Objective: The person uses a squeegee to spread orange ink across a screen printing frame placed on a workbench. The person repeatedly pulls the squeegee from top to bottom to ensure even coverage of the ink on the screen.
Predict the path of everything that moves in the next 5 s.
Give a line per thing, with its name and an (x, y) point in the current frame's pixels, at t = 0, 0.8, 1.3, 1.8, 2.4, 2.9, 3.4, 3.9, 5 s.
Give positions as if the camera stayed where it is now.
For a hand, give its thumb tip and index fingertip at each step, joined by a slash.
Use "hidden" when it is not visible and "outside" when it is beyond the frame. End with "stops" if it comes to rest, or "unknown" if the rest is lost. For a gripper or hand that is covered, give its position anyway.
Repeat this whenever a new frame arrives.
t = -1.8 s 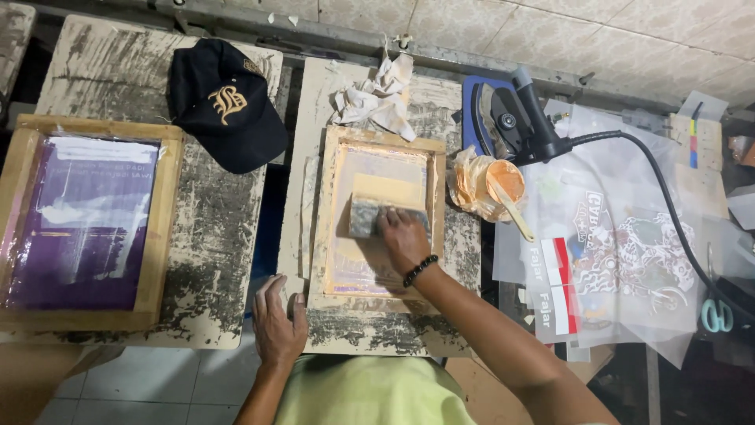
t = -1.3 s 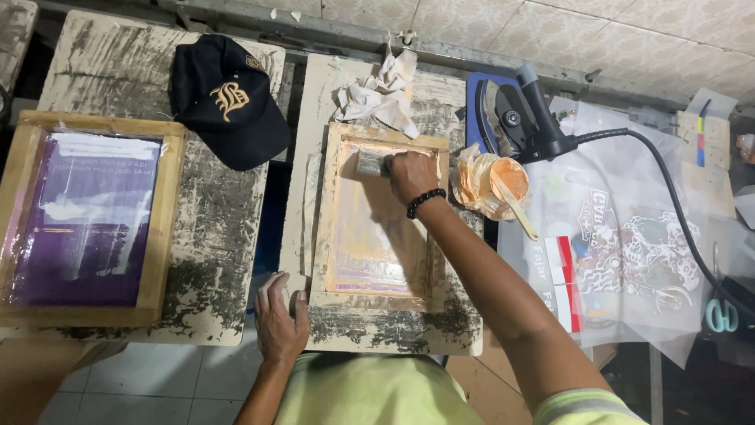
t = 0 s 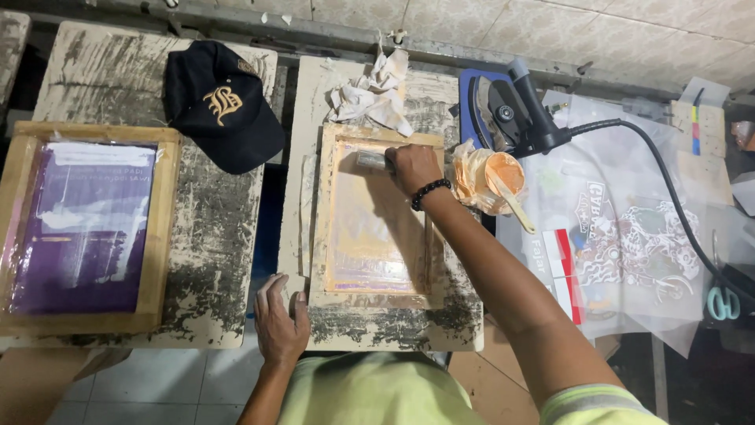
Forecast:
grey-handled squeegee: (393, 162) (386, 192) (388, 158) (379, 254) (387, 224) (386, 207) (391, 187) (396, 171) (386, 234)
right hand: (397, 163)/(395, 171) (383, 209)/(382, 193) (395, 171)/(394, 168) (388, 254)/(387, 252) (390, 219)/(391, 226) (382, 205)/(387, 210) (389, 193)/(392, 195) (403, 173)/(398, 183) (385, 244)/(380, 224)

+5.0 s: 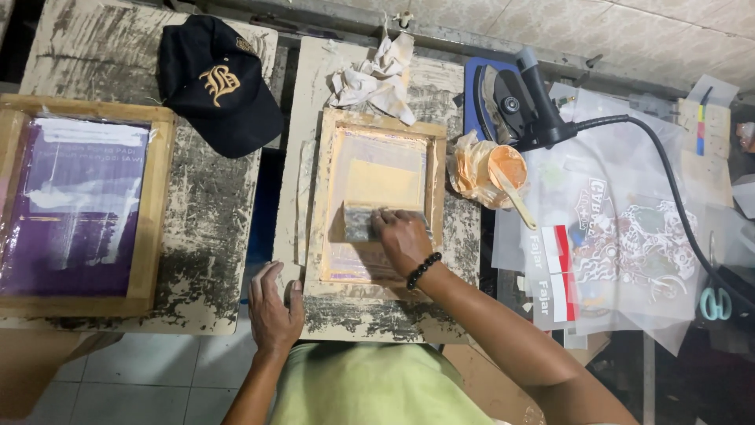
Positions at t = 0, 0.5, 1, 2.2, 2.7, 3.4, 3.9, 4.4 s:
grey-handled squeegee: (383, 224) (377, 170) (395, 172) (391, 225) (389, 216) (378, 250) (429, 215) (428, 231)
left hand: (294, 282)/(280, 263) (294, 282)/(280, 264) (295, 284)/(280, 265) (294, 283)/(281, 263) (293, 283)/(280, 262) (293, 285)/(280, 265) (316, 311)/(278, 263) (316, 299)/(294, 258)
right hand: (382, 234)/(377, 214) (381, 176)/(380, 177) (388, 176)/(389, 180) (392, 220)/(385, 222) (390, 208)/(378, 204) (374, 256)/(371, 243) (418, 204)/(431, 191) (427, 216)/(453, 200)

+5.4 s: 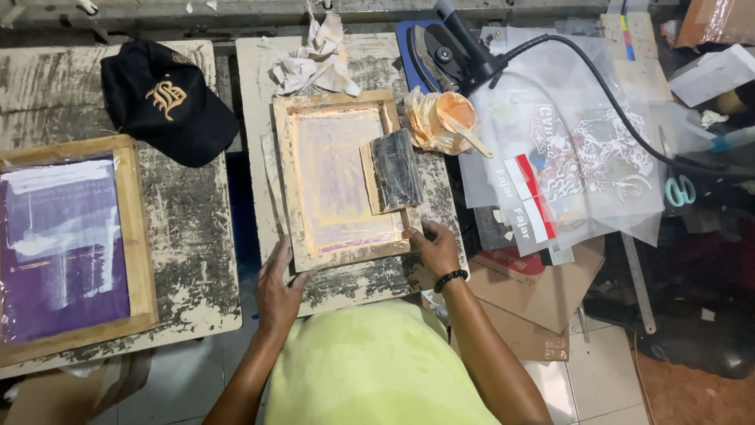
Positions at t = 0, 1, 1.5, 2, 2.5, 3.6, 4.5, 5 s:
grey-handled squeegee: (392, 172) (392, 172) (392, 172) (392, 172) (373, 161) (337, 116) (338, 132) (339, 118)
left hand: (312, 273)/(286, 238) (302, 261)/(273, 219) (310, 272)/(276, 230) (307, 282)/(276, 241) (288, 255)/(267, 231) stops
right hand: (414, 231)/(419, 225) (424, 243)/(432, 207) (418, 252)/(428, 219) (423, 255)/(424, 224) (386, 175)/(404, 158) (362, 144)/(353, 130) (355, 155)/(350, 149) (363, 145)/(361, 138)

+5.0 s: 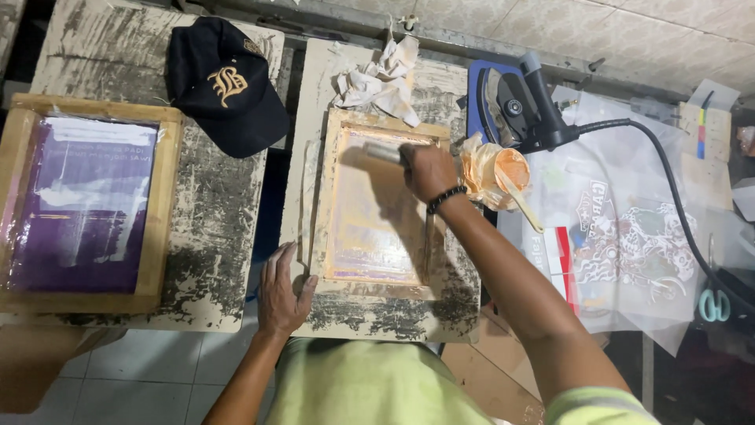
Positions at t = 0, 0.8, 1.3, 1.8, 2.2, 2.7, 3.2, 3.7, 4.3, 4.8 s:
grey-handled squeegee: (400, 157) (397, 183) (400, 176) (387, 219) (396, 175) (398, 152) (388, 251) (389, 224) (390, 203) (437, 229)
left hand: (312, 273)/(295, 243) (313, 274)/(295, 244) (314, 275)/(295, 243) (314, 275)/(295, 244) (313, 273)/(294, 243) (314, 276)/(295, 245) (315, 275)/(295, 242) (313, 276)/(293, 245) (339, 308)/(297, 247) (335, 307)/(294, 247)
right hand: (407, 176)/(407, 169) (395, 200)/(392, 194) (406, 187)/(405, 185) (391, 225)/(390, 228) (394, 182)/(390, 178) (404, 168)/(403, 162) (394, 255)/(395, 254) (390, 233)/(383, 223) (396, 212)/(397, 212) (426, 227)/(436, 212)

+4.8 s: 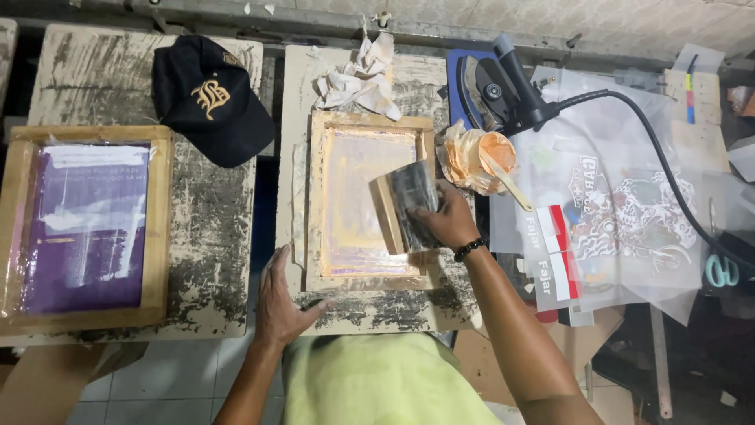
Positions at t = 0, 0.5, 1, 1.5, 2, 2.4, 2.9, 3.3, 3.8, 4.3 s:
grey-handled squeegee: (409, 208) (427, 206) (428, 206) (428, 206) (428, 206) (428, 206) (428, 206) (416, 207) (379, 159) (369, 187)
left hand: (333, 301)/(288, 247) (323, 296)/(294, 248) (320, 295)/(301, 253) (330, 293)/(304, 255) (335, 290)/(300, 245) (330, 295)/(305, 261) (311, 294)/(275, 251) (304, 242)/(286, 216) (310, 243)/(295, 216) (311, 242)/(295, 216)
right hand: (413, 214)/(422, 199) (421, 202)/(441, 188) (420, 261)/(437, 251) (431, 259)/(440, 244) (446, 249)/(457, 239) (430, 264)/(439, 254) (439, 259)/(445, 246) (420, 209)/(446, 201) (399, 185)/(398, 166) (391, 195)/(386, 192)

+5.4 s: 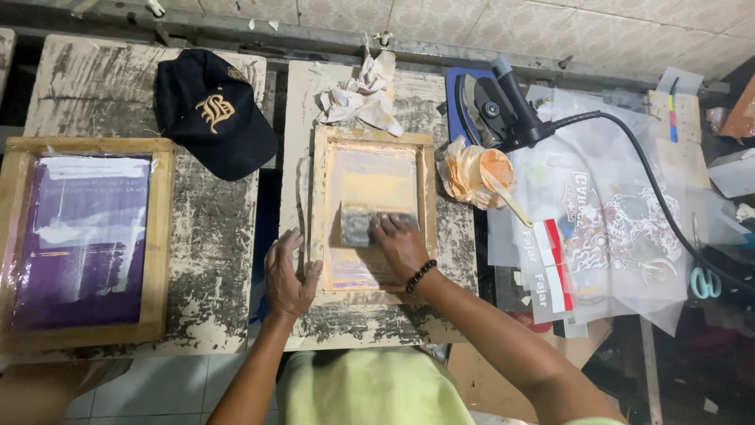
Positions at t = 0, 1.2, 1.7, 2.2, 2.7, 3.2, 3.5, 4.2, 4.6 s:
grey-handled squeegee: (379, 226) (383, 226) (380, 181) (387, 187) (387, 175) (381, 252) (380, 195) (379, 188) (393, 234)
right hand: (384, 233)/(376, 219) (384, 231)/(376, 222) (387, 189)/(385, 190) (392, 197)/(384, 189) (393, 184)/(392, 182) (388, 256)/(390, 255) (383, 199)/(378, 194) (383, 196)/(382, 198) (401, 243)/(397, 233)

